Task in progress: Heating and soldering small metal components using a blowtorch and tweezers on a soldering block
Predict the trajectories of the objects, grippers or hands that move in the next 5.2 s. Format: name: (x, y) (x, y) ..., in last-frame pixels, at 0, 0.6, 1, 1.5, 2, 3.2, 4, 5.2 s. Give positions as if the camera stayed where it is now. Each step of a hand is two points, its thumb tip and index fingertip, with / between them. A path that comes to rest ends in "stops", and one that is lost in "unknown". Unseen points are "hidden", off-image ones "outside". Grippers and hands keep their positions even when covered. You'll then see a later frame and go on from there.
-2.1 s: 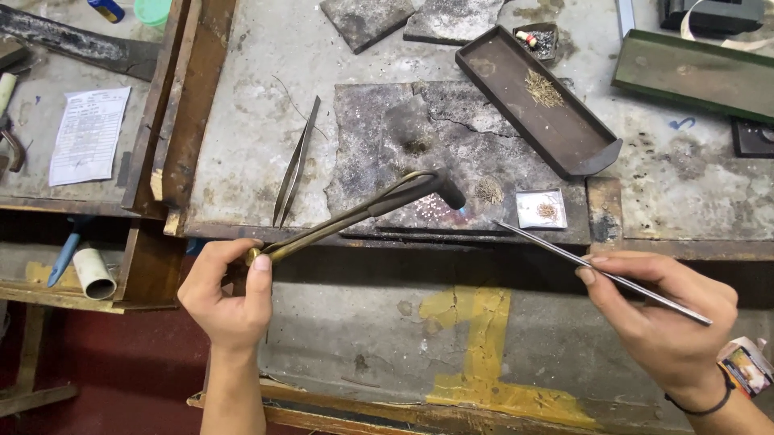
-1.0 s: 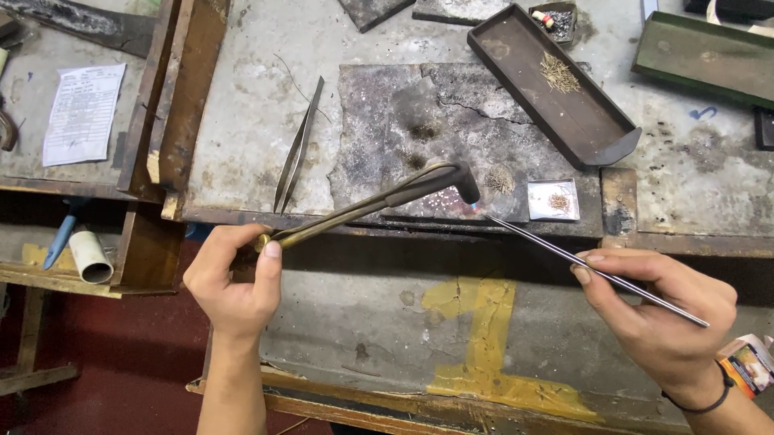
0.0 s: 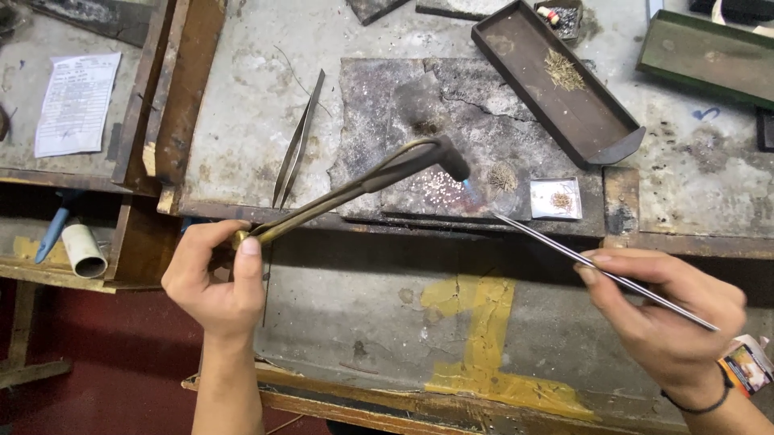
long steel tweezers: (606, 271) (705, 263) (707, 258) (677, 273) (587, 255) (594, 272) (580, 257) (562, 268)
right hand: (587, 261)/(603, 259) (686, 252)/(698, 247) (689, 247)/(700, 245) (646, 260)/(669, 257) (573, 262)/(593, 254) (581, 269)/(594, 265) (564, 257)/(579, 254) (547, 260)/(563, 265)

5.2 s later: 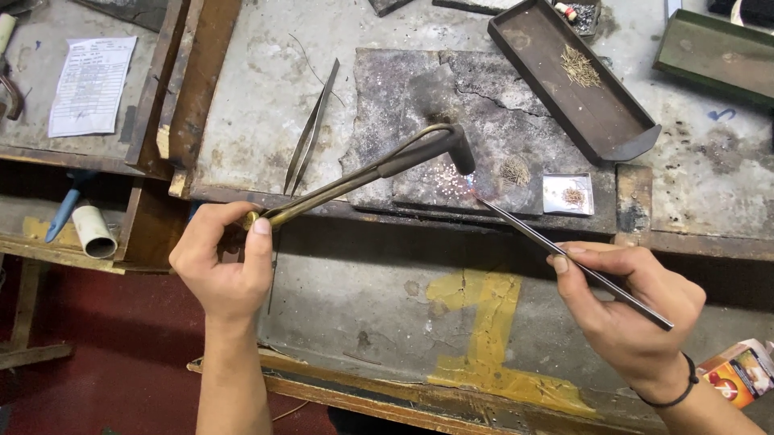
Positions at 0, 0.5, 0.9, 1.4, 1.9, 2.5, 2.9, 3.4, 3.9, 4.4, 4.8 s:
long steel tweezers: (574, 262) (573, 261) (574, 260) (716, 264) (718, 262) (608, 252) (604, 260) (611, 268) (602, 262) (577, 258) (576, 256)
right hand: (559, 254)/(576, 259) (558, 251)/(575, 256) (556, 252)/(574, 259) (694, 247)/(708, 250) (695, 253)/(714, 246) (595, 252)/(611, 241) (590, 259)/(604, 251) (595, 261)/(611, 253) (587, 258)/(601, 255) (562, 254)/(578, 253) (560, 253)/(575, 249)

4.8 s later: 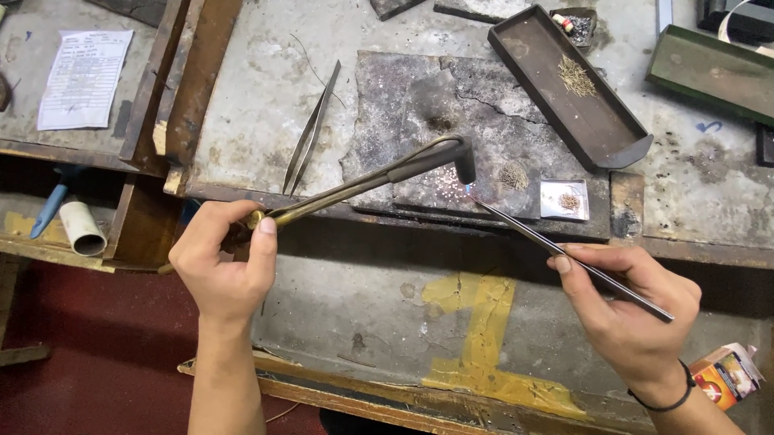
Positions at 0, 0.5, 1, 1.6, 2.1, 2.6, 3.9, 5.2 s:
brass blowtorch with dark nozzle: (375, 179) (376, 179) (376, 180) (353, 166) stops
long steel tweezers: (574, 260) (571, 261) (568, 262) (658, 271) (689, 263) (616, 265) (649, 239) (618, 258)
left hand: (264, 218)/(259, 211) (263, 218)/(259, 211) (264, 217)/(260, 210) (240, 221)/(239, 210) stops
right hand: (559, 257)/(574, 253) (557, 256)/(571, 253) (556, 256)/(570, 255) (640, 258)/(660, 257) (671, 250)/(687, 251) (601, 262)/(622, 259) (641, 231)/(654, 228) (606, 254)/(619, 253)

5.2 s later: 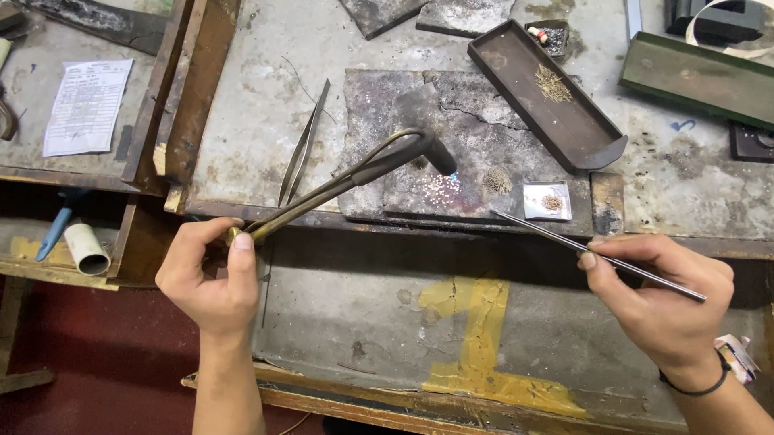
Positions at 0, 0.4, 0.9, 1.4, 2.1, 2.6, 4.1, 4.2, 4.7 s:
brass blowtorch with dark nozzle: (345, 181) (352, 188) (354, 190) (357, 191) (360, 192) (362, 193) (337, 173) (337, 177) (342, 178)
long steel tweezers: (599, 255) (562, 257) (599, 238) (571, 251) (561, 249) (561, 249) (593, 250) (642, 245) (683, 245)
right hand: (588, 252)/(600, 249) (553, 256)/(565, 254) (591, 234)/(604, 228) (562, 247)/(572, 244) (552, 245)/(563, 243) (551, 245)/(562, 243) (579, 244)/(593, 237) (629, 238)/(645, 232) (671, 235)/(680, 232)

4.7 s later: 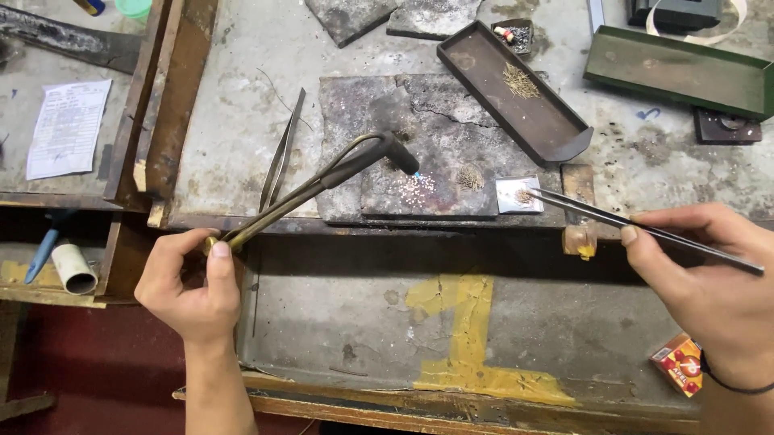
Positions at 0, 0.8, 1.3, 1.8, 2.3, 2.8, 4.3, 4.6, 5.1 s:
brass blowtorch with dark nozzle: (317, 185) (301, 177) (304, 179) (304, 180) (303, 180) (303, 182) (309, 186) (309, 186) (299, 186)
long steel tweezers: (646, 230) (512, 246) (506, 246) (501, 248) (598, 242) (651, 201) (562, 225) (562, 227) (551, 223)
left hand: (217, 242)/(212, 235) (198, 247)/(197, 237) (199, 248)/(199, 238) (199, 247)/(199, 237) (197, 249)/(197, 238) (204, 246)/(202, 239) (205, 249)/(202, 239) (206, 248)/(203, 238) (189, 251)/(189, 241)
right hand: (634, 221)/(642, 217) (506, 250)/(521, 246) (500, 251)/(516, 247) (495, 251)/(509, 248) (565, 231)/(571, 212) (635, 202)/(658, 195) (547, 224)/(562, 220) (546, 225)/(561, 220) (533, 225)/(548, 224)

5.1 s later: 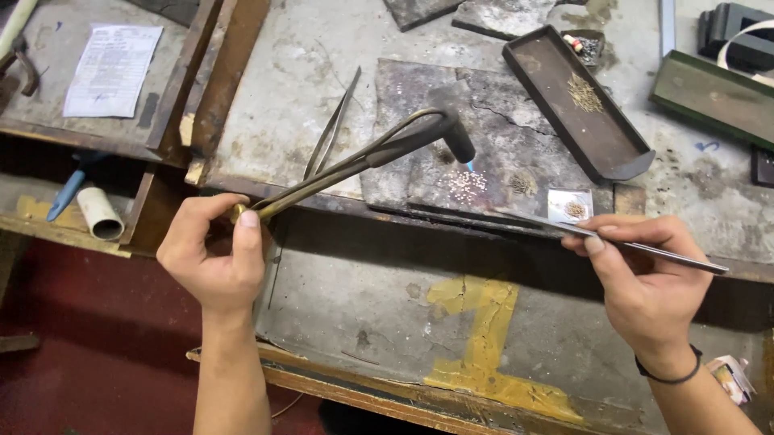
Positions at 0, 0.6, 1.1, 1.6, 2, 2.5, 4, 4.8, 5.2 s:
brass blowtorch with dark nozzle: (360, 163) (368, 179) (376, 183) (375, 183) (377, 183) (373, 179) (380, 183) (364, 170) (357, 169)
long steel tweezers: (611, 239) (579, 262) (578, 264) (579, 264) (575, 261) (571, 261) (564, 259) (597, 260) (709, 274)
left hand: (245, 212)/(243, 202) (253, 214)/(252, 207) (266, 215)/(264, 206) (267, 214)/(263, 208) (269, 213)/(264, 205) (266, 212)/(261, 204) (273, 213)/(268, 205) (257, 212)/(254, 204) (257, 212)/(252, 204)
right hand: (591, 239)/(607, 240) (573, 264)/(588, 270) (567, 264)/(578, 273) (568, 263)/(579, 270) (567, 262)/(575, 269) (559, 262)/(568, 264) (554, 261)/(564, 263) (579, 265)/(591, 263) (684, 267)/(689, 270)

